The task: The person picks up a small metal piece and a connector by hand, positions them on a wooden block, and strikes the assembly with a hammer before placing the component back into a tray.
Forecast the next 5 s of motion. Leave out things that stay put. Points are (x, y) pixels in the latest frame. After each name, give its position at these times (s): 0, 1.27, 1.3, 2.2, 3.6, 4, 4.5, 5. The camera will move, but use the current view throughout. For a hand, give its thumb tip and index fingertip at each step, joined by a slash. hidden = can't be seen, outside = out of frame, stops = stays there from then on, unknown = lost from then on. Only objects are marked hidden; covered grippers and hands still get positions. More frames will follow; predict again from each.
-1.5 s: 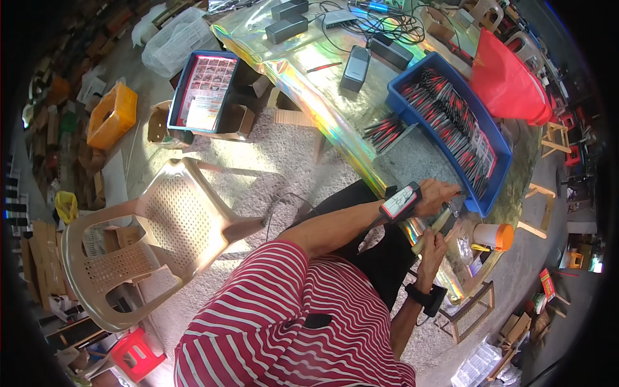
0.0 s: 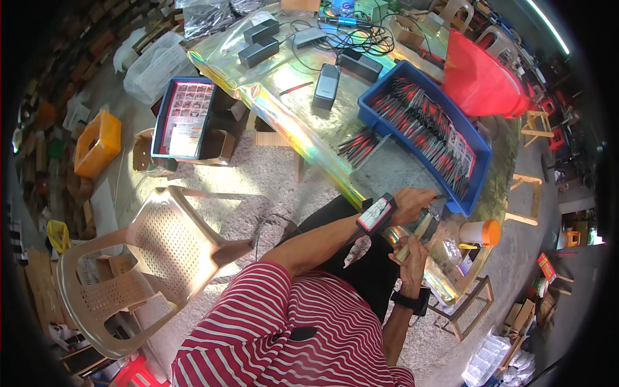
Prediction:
wooden-handled ball-peen hammer: (417, 235) hidden hidden (416, 235) (429, 228) (462, 219) (464, 223) (475, 228)

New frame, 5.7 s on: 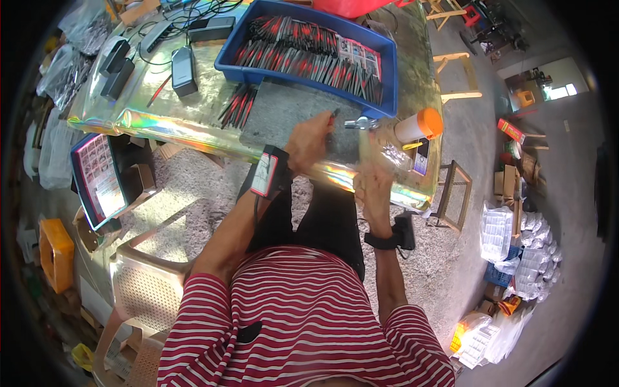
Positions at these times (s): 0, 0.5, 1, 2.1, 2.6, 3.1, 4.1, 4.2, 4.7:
wooden-handled ball-peen hammer: (365, 153) (342, 161) stops
red and black tweezers: (334, 116) (298, 107) (290, 94) hidden hidden hidden hidden hidden hidden
red and black tweezers: hidden hidden hidden hidden hidden hidden (206, 106) (210, 106) (238, 109)
left hand: (330, 127)/(328, 124) (308, 110)/(308, 107) (303, 97)/(301, 96) (308, 67)/(305, 63) (242, 78)/(242, 72) (222, 108)/(219, 106) (206, 105)/(208, 107) (209, 107)/(211, 109) (239, 113)/(241, 116)
right hand: (364, 161)/(359, 175) (346, 162)/(332, 174) (347, 168)/(335, 177) (350, 182)/(343, 188) (347, 181)/(340, 184) (354, 178)/(347, 181) (381, 151)/(383, 151) (380, 151)/(382, 150) (385, 146)/(386, 149)

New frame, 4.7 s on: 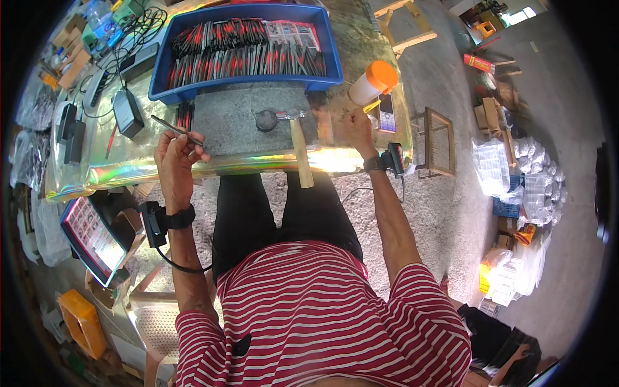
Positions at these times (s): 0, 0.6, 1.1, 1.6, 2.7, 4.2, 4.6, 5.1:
red and black tweezers: (179, 132) (228, 124) (258, 118) (256, 125) (250, 132) (256, 104) (256, 104) (268, 107)
left hand: (182, 135)/(185, 137) (233, 130)/(236, 123) (265, 121)/(269, 117) (261, 125)/(269, 124) (269, 129)/(272, 129) (262, 112)/(262, 114) (265, 112)/(263, 113) (273, 117)/(268, 112)
right hand: (348, 114)/(350, 117) (349, 118)/(349, 116) (326, 119)/(324, 121) (297, 129)/(297, 132) (299, 131)/(299, 132) (315, 151)/(309, 162) (304, 153)/(301, 159) (308, 146)/(298, 155)

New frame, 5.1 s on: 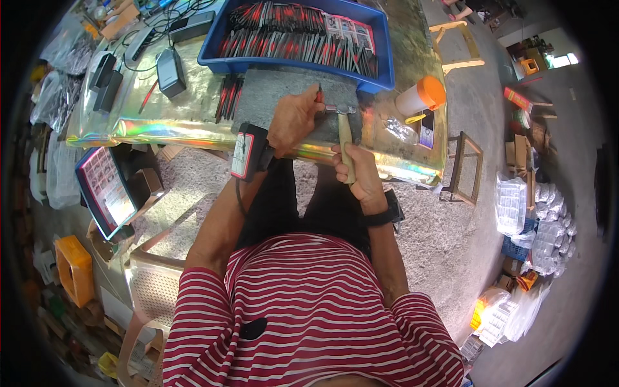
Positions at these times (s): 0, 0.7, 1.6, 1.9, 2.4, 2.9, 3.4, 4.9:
wooden-handled ball-peen hammer: (345, 140) (369, 115) (367, 112) (371, 120) (343, 141) stops
red and black tweezers: (319, 97) (327, 99) (328, 99) (328, 99) (292, 82) (283, 44) (298, 35) hidden
left hand: (322, 107)/(318, 101) (320, 110)/(325, 102) (324, 110)/(323, 104) (322, 109)/(324, 103) (304, 83)/(305, 83) (294, 42)/(295, 49) (301, 44)/(293, 43) (220, 110)/(215, 106)
right hand: (349, 143)/(337, 150) (379, 135)/(384, 122) (384, 135)/(389, 121) (373, 131)/(376, 136) (346, 145)/(334, 157) (367, 141)/(357, 153) (382, 137)/(380, 135) (388, 126)/(392, 129)

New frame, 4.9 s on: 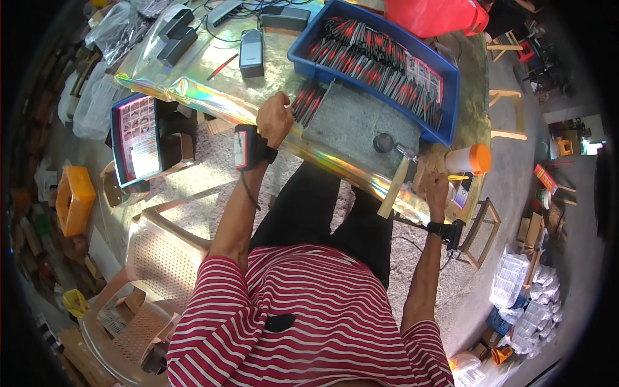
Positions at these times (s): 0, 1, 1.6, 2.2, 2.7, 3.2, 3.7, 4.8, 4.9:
red and black tweezers: hidden (285, 90) (327, 99) (383, 134) (382, 139) (383, 140) (375, 137) (377, 121) (378, 120)
left hand: (289, 108)/(285, 103) (289, 101)/(289, 98) (339, 109)/(340, 109) (391, 139)/(395, 141) (388, 142)/(395, 147) (391, 153)/(392, 152) (387, 151)/(385, 150) (382, 132)/(381, 133) (382, 132)/(381, 133)
right hand: (430, 175)/(433, 178) (427, 177)/(425, 179) (421, 172)/(419, 176) (410, 172)/(408, 164) (408, 172)/(410, 164) (401, 173)/(403, 164) (391, 170)/(392, 163) (392, 187)/(379, 190) (392, 184)/(379, 187)

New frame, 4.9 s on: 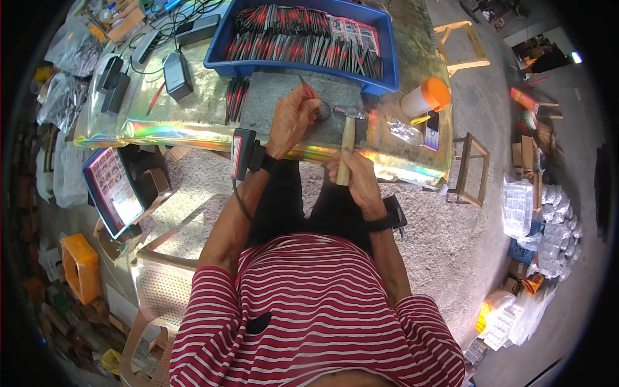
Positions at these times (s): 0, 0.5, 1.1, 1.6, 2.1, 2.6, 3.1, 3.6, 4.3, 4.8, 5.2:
wooden-handled ball-peen hammer: (347, 142) (358, 140) (381, 110) (370, 115) (374, 118) (353, 138) (349, 142) stops
red and black tweezers: (309, 92) (321, 96) (331, 101) (332, 101) (329, 105) (321, 96) (298, 41) (300, 42) hidden hidden hidden
left hand: (317, 101)/(316, 103) (321, 104)/(321, 102) (323, 112)/(327, 105) (327, 112)/(326, 107) (323, 111)/(325, 104) (322, 107)/(322, 99) (301, 45)/(294, 42) (297, 52)/(292, 45) (225, 80)/(219, 69) (227, 112)/(219, 106) (221, 116)/(220, 106)
right hand: (348, 150)/(336, 157) (362, 144)/(350, 154) (386, 135)/(391, 127) (385, 139)/(392, 127) (382, 140)/(387, 130) (360, 143)/(348, 154) (366, 148)/(360, 158) (391, 133)/(390, 132) (388, 132)/(391, 127) (393, 126)/(398, 130) (392, 125)/(392, 130)

